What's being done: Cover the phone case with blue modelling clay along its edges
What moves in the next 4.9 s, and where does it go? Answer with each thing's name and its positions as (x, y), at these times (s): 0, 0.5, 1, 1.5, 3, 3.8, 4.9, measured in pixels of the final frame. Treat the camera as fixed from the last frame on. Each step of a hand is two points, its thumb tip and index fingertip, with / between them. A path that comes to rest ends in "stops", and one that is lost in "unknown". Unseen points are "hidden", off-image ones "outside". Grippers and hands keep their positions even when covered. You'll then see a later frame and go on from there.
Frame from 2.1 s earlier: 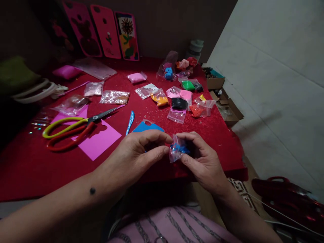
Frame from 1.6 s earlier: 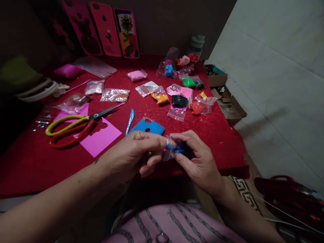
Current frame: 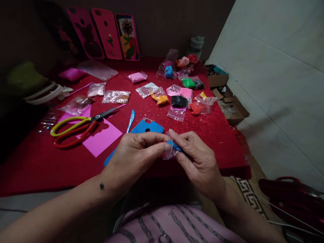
small plastic bag of blue clay: (174, 148) (176, 145) (174, 149) (173, 148) (179, 146) (180, 146) hidden
small pinch of blue clay: hidden hidden hidden hidden (171, 145) (166, 138) (149, 113)
left hand: (174, 148)/(177, 148) (170, 142)/(172, 152) (172, 144)/(176, 147) (174, 141)/(172, 151) (174, 146)/(178, 147) (169, 138)/(166, 141) (153, 116)/(151, 120)
right hand: (177, 150)/(167, 131) (180, 151)/(167, 131) (180, 152)/(168, 130) (179, 152)/(167, 131) (180, 151)/(172, 130) (180, 152)/(173, 132) (150, 120)/(151, 123)

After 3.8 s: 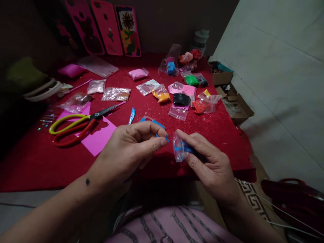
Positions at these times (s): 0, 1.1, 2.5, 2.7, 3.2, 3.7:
small plastic bag of blue clay: (181, 147) hidden hidden hidden hidden (170, 127)
small pinch of blue clay: (167, 138) (149, 111) hidden hidden (146, 118) (154, 111)
left hand: (170, 139)/(167, 142) (153, 114)/(152, 119) (143, 121)/(148, 125) (142, 123)/(146, 127) (140, 119)/(141, 124) (131, 114)/(132, 121)
right hand: (182, 154)/(175, 132) (150, 119)/(151, 123) (146, 120)/(147, 126) (141, 119)/(146, 125) (141, 119)/(146, 124) (154, 113)/(153, 114)

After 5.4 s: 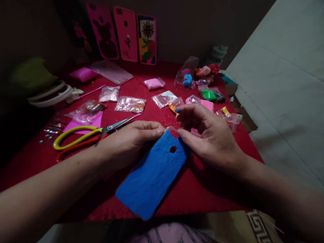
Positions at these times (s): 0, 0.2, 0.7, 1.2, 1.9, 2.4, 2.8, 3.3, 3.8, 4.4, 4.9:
phone case covered in blue clay: (152, 173) (153, 171) (148, 173) (145, 173) (149, 175) (150, 180) (153, 178) stops
small pinch of blue clay: (178, 110) (177, 122) hidden hidden (170, 131) hidden hidden hidden hidden hidden hidden
left hand: (169, 132)/(166, 138) (167, 132)/(166, 137) (169, 134)/(164, 141) (167, 133)/(164, 138) (170, 134)/(166, 143) (175, 142)/(165, 147) (173, 139)/(165, 148) (173, 142)/(164, 147) (173, 142)/(167, 147) (174, 143)/(164, 148) (173, 141)/(163, 146)
right hand: (180, 129)/(176, 114) (191, 131)/(173, 124) (181, 139)/(164, 128) (178, 139)/(168, 125) (176, 131)/(169, 130) (167, 138)/(170, 137) (170, 131)/(171, 135) (167, 138)/(168, 135) (172, 138)/(169, 132) (171, 140)/(168, 134) (169, 137)/(168, 131)

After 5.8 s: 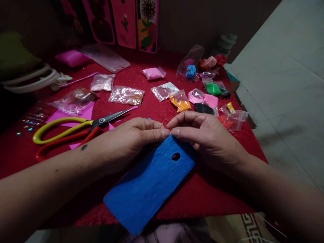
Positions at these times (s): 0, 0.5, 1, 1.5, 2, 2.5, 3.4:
phone case covered in blue clay: (150, 182) (151, 182) (152, 182) (151, 182) (152, 180) (153, 178) (156, 175)
left hand: (174, 138)/(163, 145) (173, 140)/(159, 144) (174, 138)/(162, 143) (174, 138)/(165, 145) (177, 134)/(167, 143) (173, 134)/(166, 143) (178, 133)/(174, 135)
right hand: (168, 131)/(170, 129) (169, 133)/(171, 128) (171, 127)/(171, 127) (171, 129)/(172, 125) (170, 129)/(171, 123) (171, 126)/(173, 122) (170, 128)/(179, 132)

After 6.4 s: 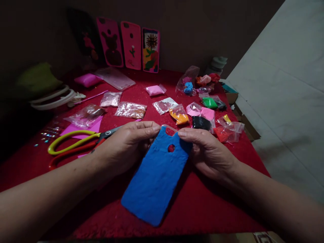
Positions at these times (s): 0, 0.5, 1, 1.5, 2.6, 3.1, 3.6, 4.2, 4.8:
phone case covered in blue clay: (157, 175) (158, 178) (158, 180) (156, 185) (155, 186) (157, 183) stops
right hand: (175, 134)/(179, 141) (172, 140)/(170, 138) (174, 142)/(170, 135) (172, 147)/(168, 140) (171, 148)/(164, 140) (175, 145)/(170, 138) stops

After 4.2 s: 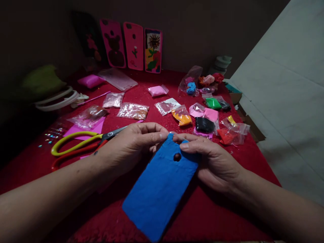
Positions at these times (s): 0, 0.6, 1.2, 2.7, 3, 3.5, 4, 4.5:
left hand: (172, 132)/(169, 139) (173, 133)/(169, 141) (171, 136)/(170, 140) (174, 144)/(170, 143) (175, 142)/(170, 142) (172, 141)/(168, 143) (172, 141)/(167, 144) (174, 140)/(168, 146)
right hand: (178, 148)/(172, 138) (178, 149)/(171, 140) (178, 150)/(172, 140) (176, 153)/(171, 145) stops

